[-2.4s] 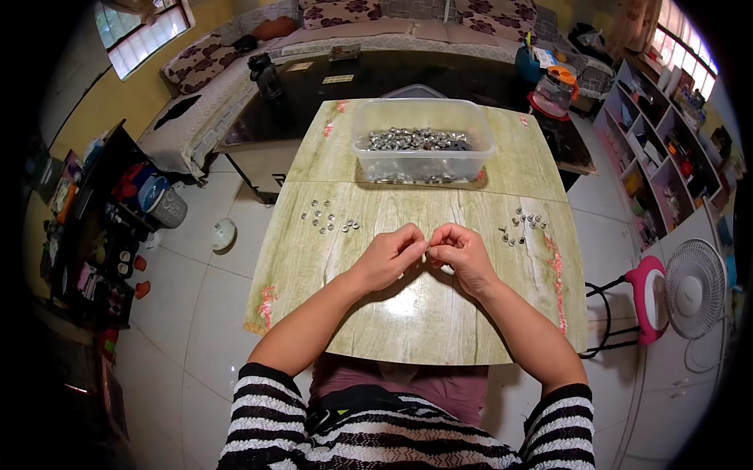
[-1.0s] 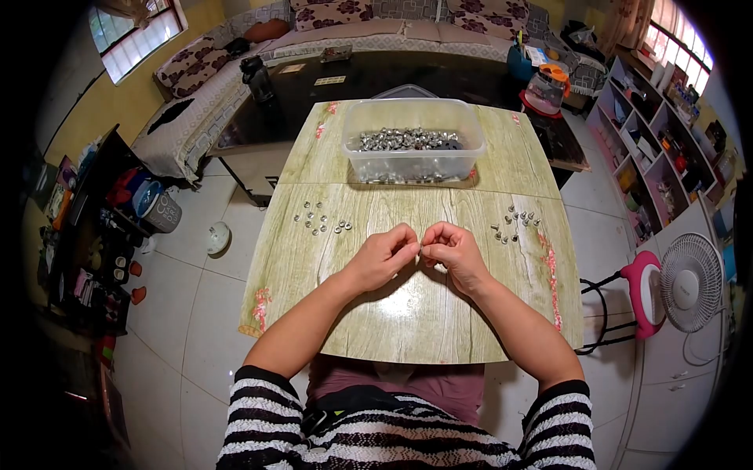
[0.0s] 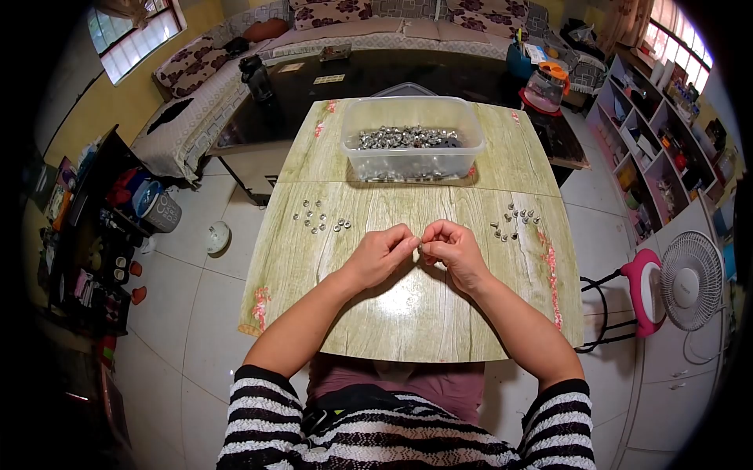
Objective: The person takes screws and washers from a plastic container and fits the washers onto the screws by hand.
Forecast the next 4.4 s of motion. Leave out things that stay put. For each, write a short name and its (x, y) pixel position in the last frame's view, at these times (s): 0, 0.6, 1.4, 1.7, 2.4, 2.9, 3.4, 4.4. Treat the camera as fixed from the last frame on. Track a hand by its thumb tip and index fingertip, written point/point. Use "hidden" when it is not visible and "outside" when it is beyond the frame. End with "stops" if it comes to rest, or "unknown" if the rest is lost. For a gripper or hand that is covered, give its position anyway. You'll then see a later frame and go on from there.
small silver screw: (420, 244) (418, 246) (419, 247) (421, 245) (431, 236) (434, 245) (421, 246) (547, 211)
small silver nut: (418, 243) (374, 216) (327, 199) stops
left hand: (415, 244)/(409, 246) (377, 222)/(372, 214) (330, 206)/(324, 199) (407, 247)/(405, 230) (420, 245)/(421, 233) (419, 242)/(418, 230) (411, 237)/(410, 225) (414, 233)/(412, 221)
right hand: (425, 247)/(426, 241) (424, 246)/(425, 240) (423, 247)/(425, 241) (424, 244)/(426, 234) (431, 237)/(430, 227) (432, 245)/(429, 239) (418, 250)/(419, 244) (543, 212)/(546, 208)

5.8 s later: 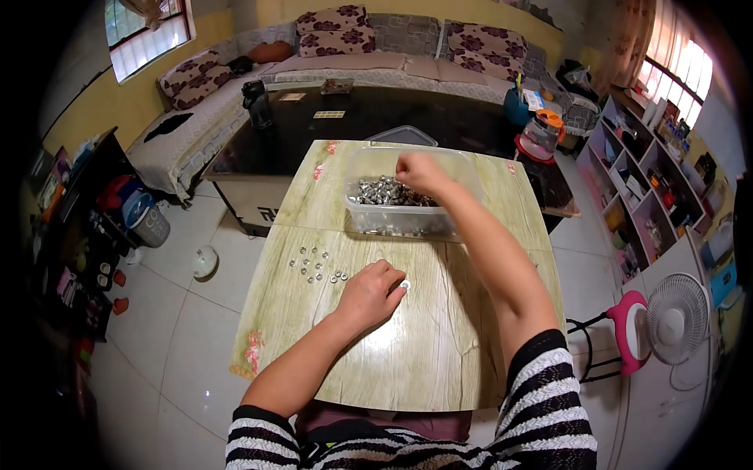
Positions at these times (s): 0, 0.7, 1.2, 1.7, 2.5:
silver screw with washer: (400, 180) (428, 298) (424, 298) (422, 295) (418, 295)
left hand: (403, 289)/(401, 277) (422, 305)/(428, 292) (418, 303)/(419, 295) (419, 294)/(412, 297) (415, 295)/(409, 299)
right hand: (401, 178)/(403, 173) (433, 294)/(432, 290) (432, 295)/(429, 294) stops

